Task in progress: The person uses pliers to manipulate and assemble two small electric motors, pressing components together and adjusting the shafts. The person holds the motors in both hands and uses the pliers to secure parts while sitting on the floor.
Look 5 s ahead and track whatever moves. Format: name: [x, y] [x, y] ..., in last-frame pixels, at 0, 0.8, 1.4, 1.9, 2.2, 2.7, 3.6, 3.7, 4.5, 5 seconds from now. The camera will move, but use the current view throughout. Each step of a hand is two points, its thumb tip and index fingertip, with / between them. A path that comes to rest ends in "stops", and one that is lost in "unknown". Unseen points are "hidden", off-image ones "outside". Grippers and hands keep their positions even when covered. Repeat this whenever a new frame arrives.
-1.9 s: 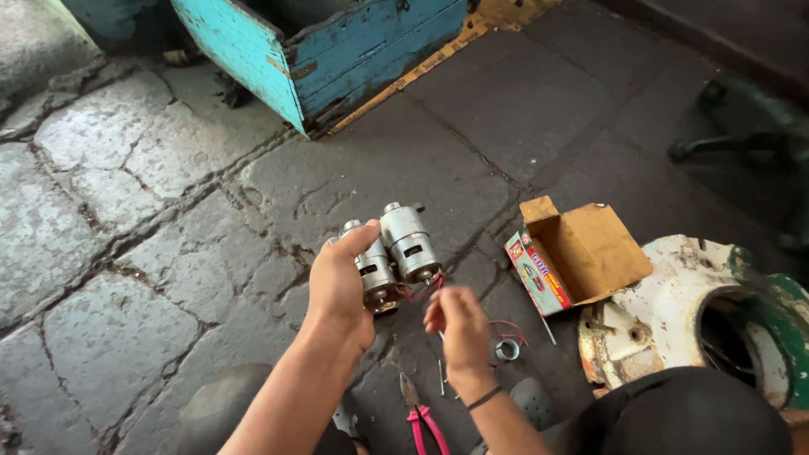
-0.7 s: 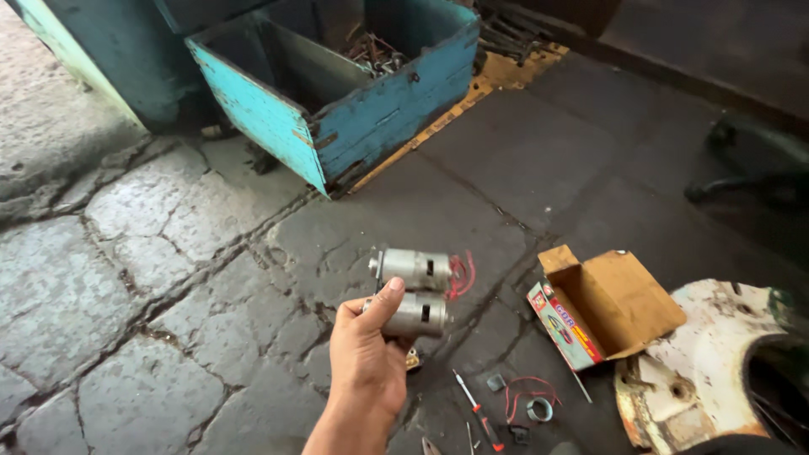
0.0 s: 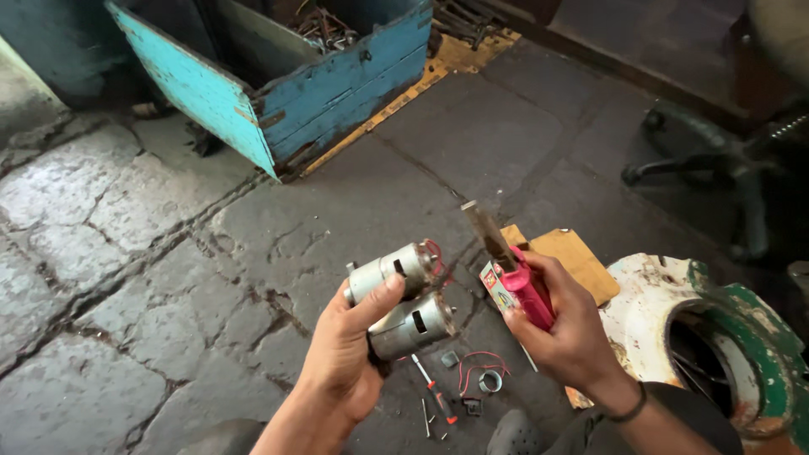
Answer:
twin silver motor assembly with wires: [401, 301] [436, 292] [435, 295] [437, 294] [439, 294] [440, 297] [440, 296] [444, 295] [455, 292] [494, 278]
pink-handled pliers: [512, 273] [547, 216] [523, 246] [520, 247] [606, 208] [531, 257] [609, 215] [586, 234] [562, 249] [607, 253]
left hand: [396, 279]/[398, 265] [433, 268]/[425, 260] [433, 269]/[420, 262] [433, 271]/[415, 270] [435, 271]/[415, 270] [440, 275]/[414, 275] [440, 277]/[412, 272] [445, 278]/[416, 271] [472, 291]/[435, 269] [467, 290]/[438, 283]
right hand: [510, 314]/[516, 265] [507, 287]/[506, 251] [507, 296]/[500, 255] [503, 302]/[488, 265] [528, 283]/[527, 251] [511, 297]/[499, 261] [533, 280]/[536, 251] [521, 292]/[519, 259] [491, 312]/[474, 296] [535, 284]/[516, 273]

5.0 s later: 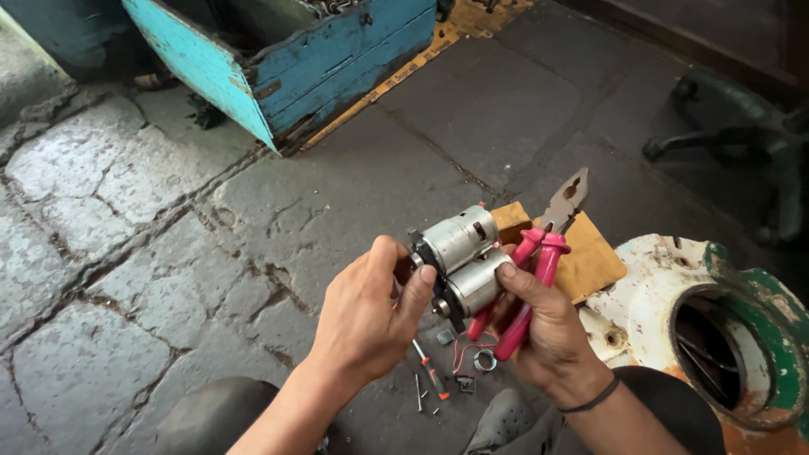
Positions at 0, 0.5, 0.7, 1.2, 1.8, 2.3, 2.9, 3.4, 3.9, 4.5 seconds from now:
twin silver motor assembly with wires: [464, 262] [460, 264] [462, 263] [465, 263] [465, 265] [464, 266] [447, 276] [419, 280] [409, 282] [429, 274]
pink-handled pliers: [544, 243] [541, 244] [545, 243] [553, 241] [558, 239] [555, 241] [537, 248] [496, 272] [482, 279] [514, 257]
left hand: [430, 274]/[403, 266] [410, 253]/[417, 283] [420, 269]/[404, 272] [414, 278]/[397, 251] [416, 267]/[401, 258] [403, 260]/[405, 271] [429, 271]/[435, 267] [396, 255]/[426, 258] [391, 254]/[418, 257] [433, 278]/[425, 257]
right hand: [509, 269]/[493, 257] [504, 271]/[497, 253] [505, 269]/[499, 252] [509, 270]/[508, 249] [509, 270]/[509, 249] [509, 270]/[510, 250] [489, 280]/[494, 258] [469, 289]/[480, 269] [491, 278]/[496, 250] [479, 291]/[467, 274]

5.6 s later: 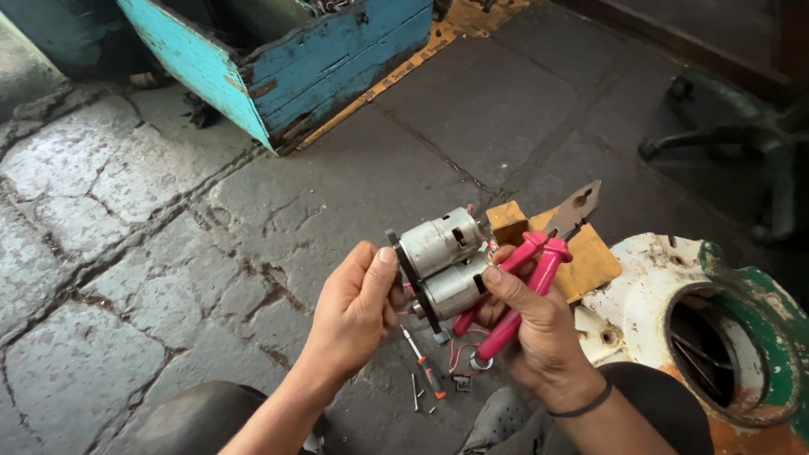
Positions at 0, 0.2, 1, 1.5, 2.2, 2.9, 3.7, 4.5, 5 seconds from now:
twin silver motor assembly with wires: [446, 264] [448, 264] [448, 264] [449, 264] [426, 284] [423, 287] [438, 285] [465, 287] [474, 287]
pink-handled pliers: [545, 246] [544, 247] [548, 246] [548, 247] [525, 255] [520, 257] [531, 257] [561, 250] [566, 250]
left hand: [386, 252]/[391, 283] [401, 264]/[388, 269] [385, 247]/[393, 269] [392, 256]/[395, 267] [419, 275]/[421, 254] [396, 255]/[399, 252] [355, 241]/[366, 250] [418, 302]/[406, 284] [281, 234]/[292, 253]
right hand: [495, 270]/[497, 256] [498, 269]/[497, 254] [498, 266]/[502, 257] [495, 267]/[502, 255] [465, 287]/[481, 268] [462, 287]/[477, 268] [481, 282]/[487, 270] [524, 295]/[517, 263] [525, 289]/[519, 264]

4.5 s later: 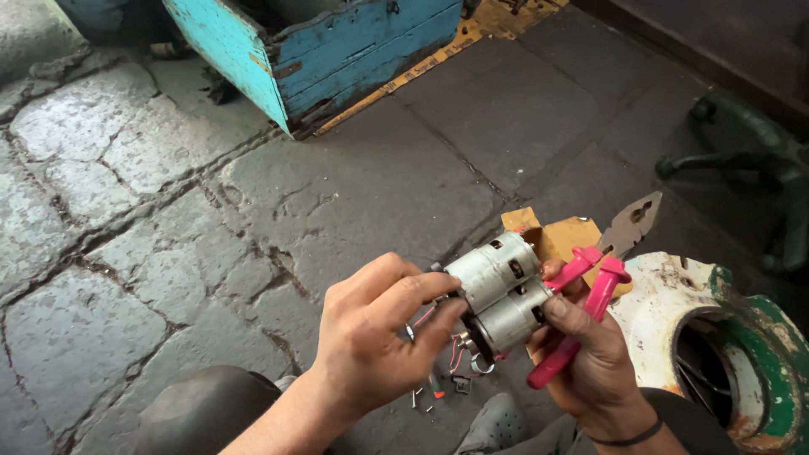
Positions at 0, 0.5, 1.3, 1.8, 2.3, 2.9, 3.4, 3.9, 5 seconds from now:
twin silver motor assembly with wires: [501, 292] [502, 291] [498, 279] [498, 277] [500, 275] [448, 282] [445, 296] [438, 288] [490, 280]
pink-handled pliers: [599, 263] [604, 263] [608, 261] [607, 259] [605, 259] [557, 259] [538, 274] [587, 268] [618, 268]
left hand: [458, 303]/[450, 284] [313, 219]/[322, 240] [444, 284]/[428, 260] [445, 283]/[426, 257] [450, 289]/[421, 247] [433, 259]/[441, 252] [427, 263]/[448, 262] [423, 258]/[435, 251] [432, 266]/[434, 267]
right hand: [556, 304]/[549, 272] [557, 299]/[550, 272] [551, 286]/[553, 265] [550, 283]/[551, 264] [552, 282]/[552, 265] [521, 294]/[516, 275] [518, 286]/[522, 266] [520, 294]/[524, 272] [532, 297]/[555, 261]

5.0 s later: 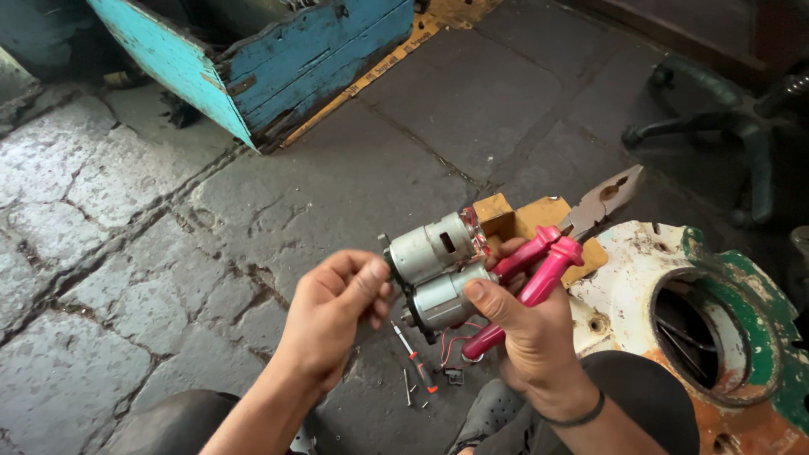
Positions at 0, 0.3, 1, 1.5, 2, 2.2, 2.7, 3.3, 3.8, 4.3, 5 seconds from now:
twin silver motor assembly with wires: [439, 273] [441, 273] [440, 272] [438, 273] [418, 284] [385, 279] [382, 290] [386, 287] [424, 268] [433, 265] [439, 261]
pink-handled pliers: [557, 245] [555, 245] [554, 243] [550, 241] [530, 248] [514, 247] [533, 225] [474, 261] [526, 247] [538, 245] [544, 243]
left hand: [380, 267]/[384, 267] [363, 259]/[378, 264] [376, 265]/[371, 259] [368, 259]/[369, 262] [399, 273]/[395, 259] [373, 261]/[382, 252] [370, 271]/[381, 257] [392, 273]/[377, 261] [349, 241]/[375, 271] [355, 247]/[370, 265] [338, 246]/[369, 261]
right hand: [478, 285]/[502, 246] [482, 278]/[499, 246] [484, 276]/[498, 247] [483, 274]/[498, 248] [456, 293]/[472, 260] [460, 285]/[468, 257] [492, 250]/[496, 228] [437, 307]/[436, 280] [467, 285]/[475, 258] [473, 280]/[486, 253] [478, 276]/[489, 253]

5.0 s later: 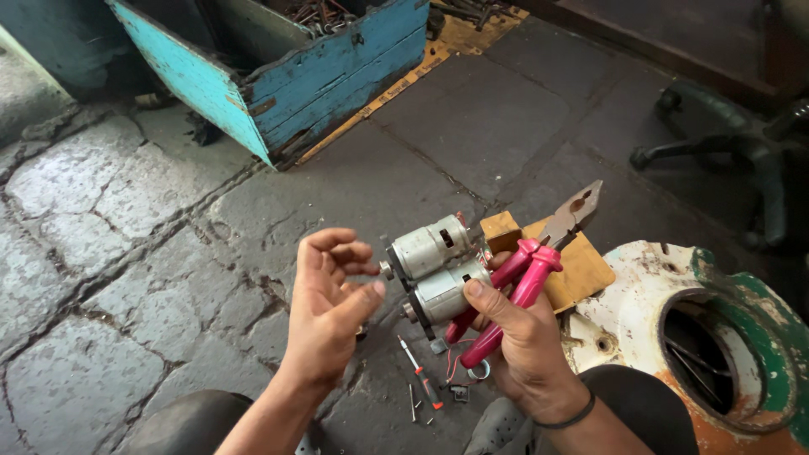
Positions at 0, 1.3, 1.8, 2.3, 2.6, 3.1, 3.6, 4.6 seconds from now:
twin silver motor assembly with wires: [440, 269] [445, 262] [447, 262] [446, 262] [440, 268] [446, 266] [442, 269] [405, 273]
pink-handled pliers: [538, 254] [546, 251] [549, 251] [549, 250] [545, 252] [548, 251] [545, 251] [504, 258]
left hand: [346, 253]/[374, 268] [410, 295]/[416, 312] [412, 310]/[412, 318] [409, 307]/[410, 316] [402, 311]/[400, 325] [413, 320]/[406, 320] [404, 315]/[405, 325] [407, 302]/[414, 298]
right hand: [476, 284]/[488, 263] [482, 275]/[492, 257] [484, 274]/[496, 256] [484, 276]/[497, 255] [476, 282]/[489, 261] [484, 277]/[494, 258] [478, 281]/[488, 262] [458, 297]/[465, 275]

